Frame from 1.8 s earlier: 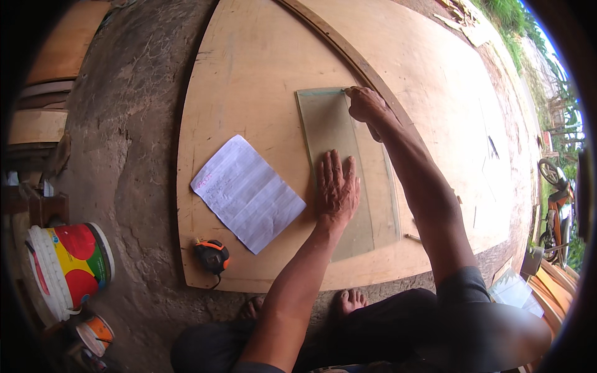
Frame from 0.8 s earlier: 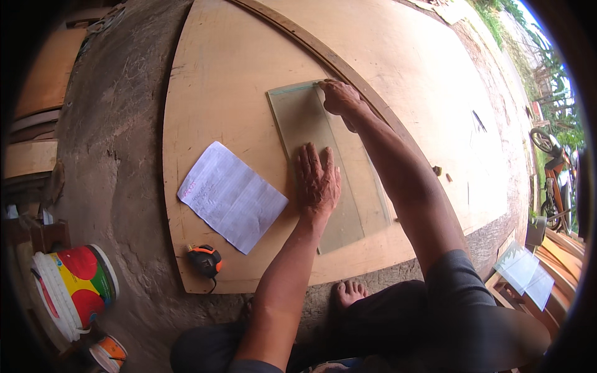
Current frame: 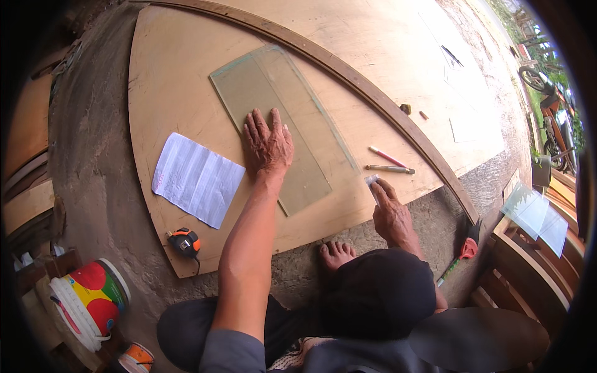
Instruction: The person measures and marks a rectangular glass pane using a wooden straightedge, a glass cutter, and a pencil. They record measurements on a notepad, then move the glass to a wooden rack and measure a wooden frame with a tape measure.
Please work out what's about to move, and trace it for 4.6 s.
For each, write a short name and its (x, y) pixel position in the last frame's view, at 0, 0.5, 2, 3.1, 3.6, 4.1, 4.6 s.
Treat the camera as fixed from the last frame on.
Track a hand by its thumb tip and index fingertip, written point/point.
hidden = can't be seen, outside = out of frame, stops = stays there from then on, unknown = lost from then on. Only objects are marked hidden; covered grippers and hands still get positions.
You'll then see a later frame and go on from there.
metal putty knife: (379, 195) (382, 231) hidden hidden hidden (380, 232) (380, 232)
long wooden straightedge: (351, 79) (351, 79) (313, 80) (268, 97) (276, 116) (263, 140) (252, 127)
left hand: (283, 126)/(273, 110) (280, 126)/(269, 110) (280, 127)/(262, 109) (247, 120)/(237, 114) (248, 122)/(235, 116) (255, 128)/(229, 120) (262, 123)/(232, 98)
right hand: (381, 209)/(374, 185) (384, 240)/(377, 225) (415, 197)/(419, 170) (371, 233)/(381, 206) (363, 239)/(372, 212) (335, 251)/(349, 228) (328, 258)/(341, 233)

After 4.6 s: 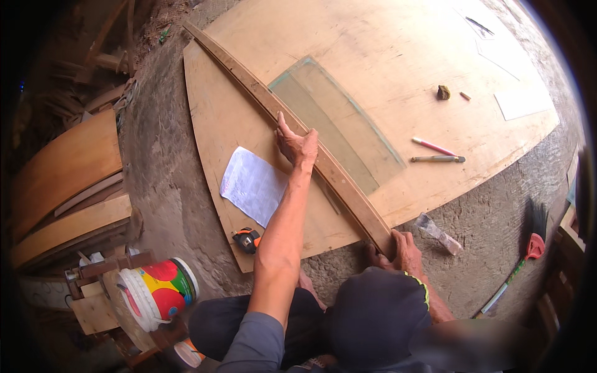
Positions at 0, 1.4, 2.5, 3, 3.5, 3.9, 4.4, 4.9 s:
long wooden straightedge: (302, 136) (305, 122) (319, 137) stops
left hand: (310, 131)/(279, 113) (305, 130)/(282, 128) (303, 131)/(280, 126) (311, 161)/(306, 161) (311, 160)/(314, 165) (310, 158)/(311, 160) (302, 140)/(298, 136) (298, 143)/(279, 139)
right hand: (382, 257)/(394, 230) (401, 227)/(408, 206) (359, 91)/(357, 85) (379, 109)/(381, 105) (377, 111)/(380, 109) (377, 111)/(380, 109) (377, 111)/(378, 108) (376, 115)/(375, 110)

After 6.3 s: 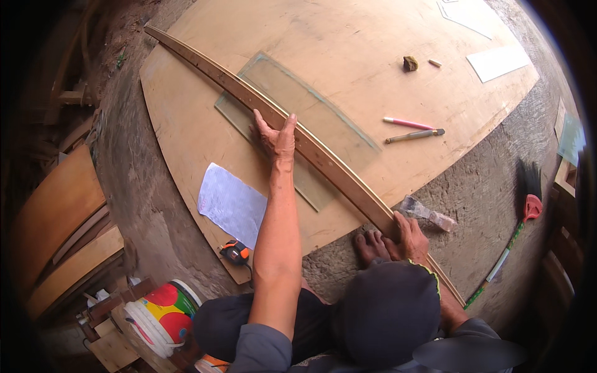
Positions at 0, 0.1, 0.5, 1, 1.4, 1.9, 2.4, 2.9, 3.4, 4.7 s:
long wooden straightedge: (292, 131) (293, 132) (286, 133) (280, 126) (283, 124) (284, 126) (289, 129) (289, 130) (286, 125) (290, 131)
right hand: (386, 239)/(397, 211) (387, 241)/(396, 215) (389, 234)/(390, 220) stops

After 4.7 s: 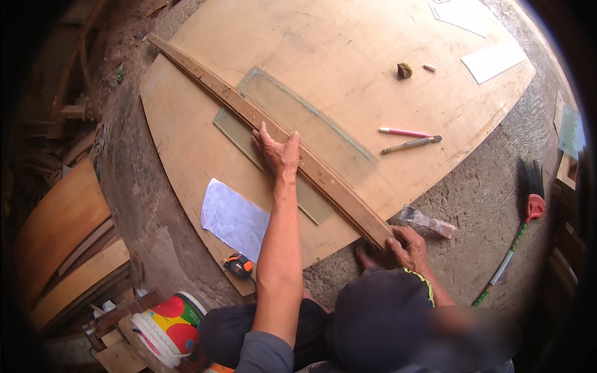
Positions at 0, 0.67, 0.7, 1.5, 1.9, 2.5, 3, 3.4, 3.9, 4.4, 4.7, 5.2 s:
long wooden straightedge: (287, 146) (287, 145) (287, 144) (287, 146) (285, 142) (281, 138) (276, 134) (276, 132) (279, 135) (285, 142) (280, 138) (278, 134)
small dark cloth wad: (404, 71) (404, 71) (404, 71) (404, 71) (404, 70) (354, 184) (333, 167) (257, 93) (254, 93) (383, 205) (425, 104) (386, 68)
right hand: (391, 241)/(393, 229) (392, 243)/(392, 232) (392, 243)/(392, 233) (403, 221)/(403, 207) (410, 73)/(406, 63) (358, 184)/(353, 179) (342, 166)/(337, 165) (257, 92)/(253, 94) (255, 93)/(255, 94) (390, 200)/(387, 204) (439, 109)/(433, 102) (416, 153)/(413, 145)

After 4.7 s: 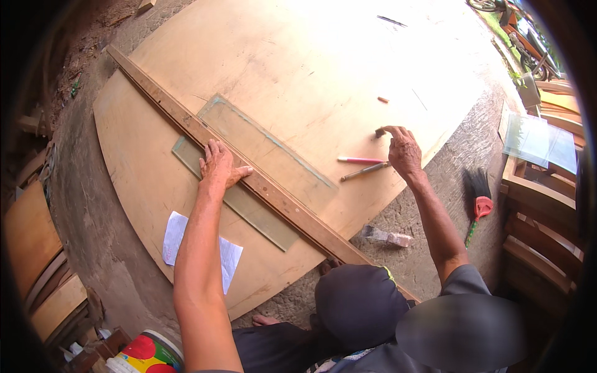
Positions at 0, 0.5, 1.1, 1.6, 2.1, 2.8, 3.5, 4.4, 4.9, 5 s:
long wooden straightedge: (240, 168) (239, 164) (238, 161) (235, 159) (234, 155) (234, 155) (233, 156) (235, 158) stops
small dark cloth wad: (380, 133) (344, 101) stops
metal glass cutter: (366, 171) (363, 175) (229, 117) (212, 122) (210, 122) (206, 121) (206, 117) (207, 115) (206, 116) (214, 122)
left hand: (249, 172)/(216, 141) (254, 170)/(218, 139) (261, 173)/(223, 140) (264, 170)/(228, 134) (267, 170)/(232, 136) (268, 174)/(230, 139) (268, 173)/(226, 140) stops
right hand: (392, 136)/(386, 130) (371, 177)/(368, 170) (228, 104)/(227, 112) (210, 120)/(212, 116) (209, 120)/(211, 118) (206, 119)/(207, 117) (206, 119)/(210, 116) (207, 117)/(209, 116) (207, 118)/(211, 118) (213, 126)/(217, 123)

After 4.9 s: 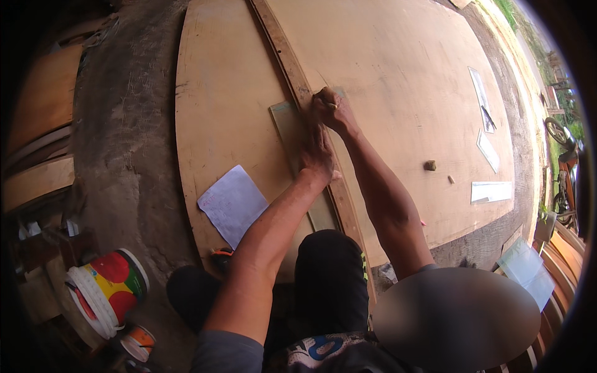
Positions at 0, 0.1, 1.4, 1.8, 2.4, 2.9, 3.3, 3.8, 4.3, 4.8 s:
long wooden straightedge: (326, 159) (326, 157) (327, 155) (385, 163) (442, 162) stops
narrow glass strip: hidden hidden hidden hidden hidden hidden hidden (357, 167) (352, 162) (404, 152)
metal glass cutter: (326, 103) (331, 114) (361, 255) (408, 254) (443, 229) (421, 233) stops
left hand: (338, 176)/(321, 126) (338, 177)/(321, 127) (338, 168)/(310, 131) (393, 176)/(369, 149) (320, 181)/(298, 166) (327, 182)/(305, 165) (327, 183)/(305, 167) unknown
right hand: (318, 100)/(319, 101) (321, 112)/(323, 111) (351, 259)/(368, 245) (395, 261)/(410, 250) (438, 234)/(449, 228) (414, 237)/(414, 224) (398, 217)/(401, 207) (377, 158)/(372, 173) (368, 188)/(382, 174) (412, 179)/(408, 177)

